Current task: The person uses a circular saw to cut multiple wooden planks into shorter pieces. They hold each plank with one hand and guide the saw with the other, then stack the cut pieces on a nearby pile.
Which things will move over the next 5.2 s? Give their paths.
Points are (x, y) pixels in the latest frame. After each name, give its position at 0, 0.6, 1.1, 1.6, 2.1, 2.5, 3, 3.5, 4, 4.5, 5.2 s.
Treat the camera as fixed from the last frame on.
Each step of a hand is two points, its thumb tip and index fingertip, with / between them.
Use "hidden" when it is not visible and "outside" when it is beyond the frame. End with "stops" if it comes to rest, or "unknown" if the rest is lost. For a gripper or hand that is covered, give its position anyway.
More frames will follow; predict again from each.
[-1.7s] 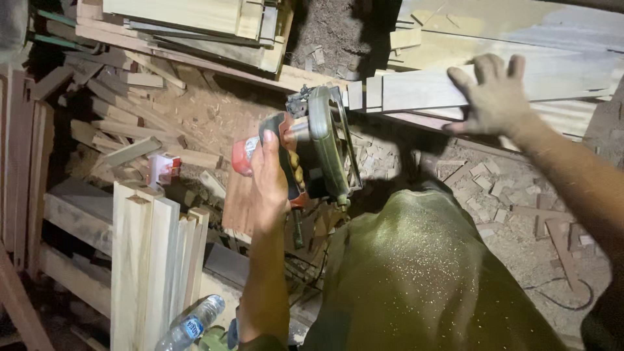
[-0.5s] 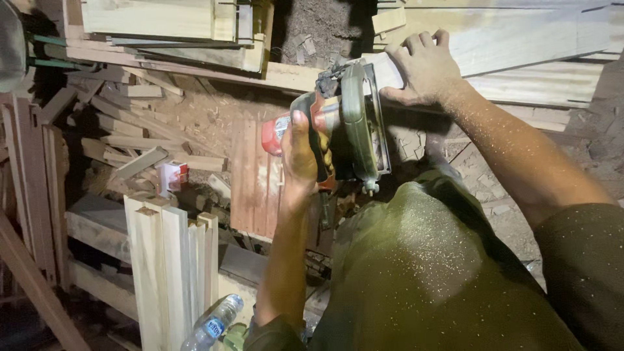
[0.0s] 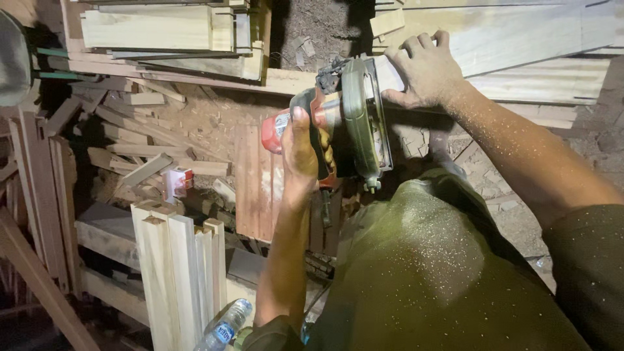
red and grey circular saw: (339, 123) (338, 115) (337, 109) (337, 102) (336, 93) (334, 84) (323, 76) (288, 137) (270, 163) (282, 165) (326, 142)
pale wooden plank: (487, 51) (487, 52) (486, 52) (486, 53) (486, 55) (483, 56) (482, 60) (470, 63) (482, 60) (499, 31) (474, 51)
left hand: (292, 113)/(320, 124) (291, 100)/(321, 116) (291, 93)/(320, 110) (289, 85)/(316, 108) (289, 74)/(316, 96) (285, 61)/(311, 84) (273, 48)/(302, 70) (232, 129)/(269, 121) (214, 159)/(248, 141) (226, 161)/(260, 145) (284, 130)/(313, 133)
right hand: (385, 97)/(392, 52) (388, 96)/(392, 53) (388, 97)/(392, 55) (389, 100)/(391, 56) (389, 104)/(392, 58) (388, 105)/(390, 60) (390, 104)/(393, 59) (377, 112)/(370, 67) (440, 96)/(455, 47) (523, 13)/(506, 28) (385, 100)/(395, 51)

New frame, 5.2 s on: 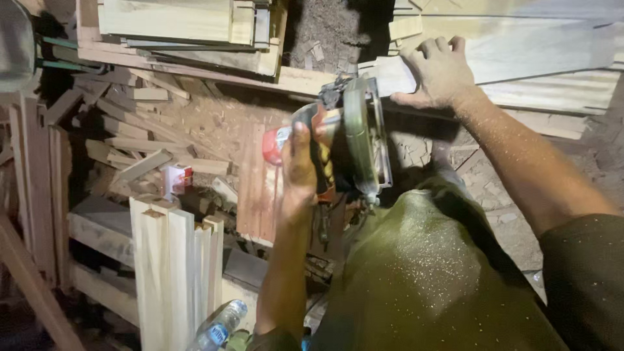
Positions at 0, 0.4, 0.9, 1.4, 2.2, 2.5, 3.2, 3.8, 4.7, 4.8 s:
red and grey circular saw: (338, 139) (353, 125) (355, 117) (353, 117) (352, 112) (352, 107) (352, 98) (350, 89) (343, 64) (336, 74)
left hand: (298, 126)/(326, 131) (312, 108)/(336, 125) (315, 97)/(338, 119) (313, 98)/(336, 118) (311, 92)/(333, 113) (311, 88)/(330, 112) (310, 79)/(331, 99) (308, 67)/(331, 89) (299, 32)/(325, 60) (292, 45)/(318, 69)

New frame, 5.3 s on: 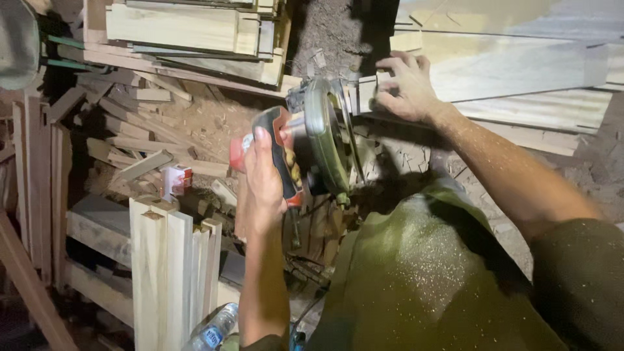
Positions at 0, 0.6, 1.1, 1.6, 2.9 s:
red and grey circular saw: (304, 141) (308, 152) (343, 138) (359, 121) (361, 106)
pale wooden plank: (481, 76) (497, 78) (481, 59) (500, 56) (501, 58)
left hand: (254, 126)/(282, 122) (263, 141)/(293, 137) (305, 121)/(331, 131) (320, 100)/(344, 117) (322, 85)/(340, 110)
right hand: (377, 103)/(381, 90) (433, 110)/(431, 78) (404, 99)/(412, 51) stops

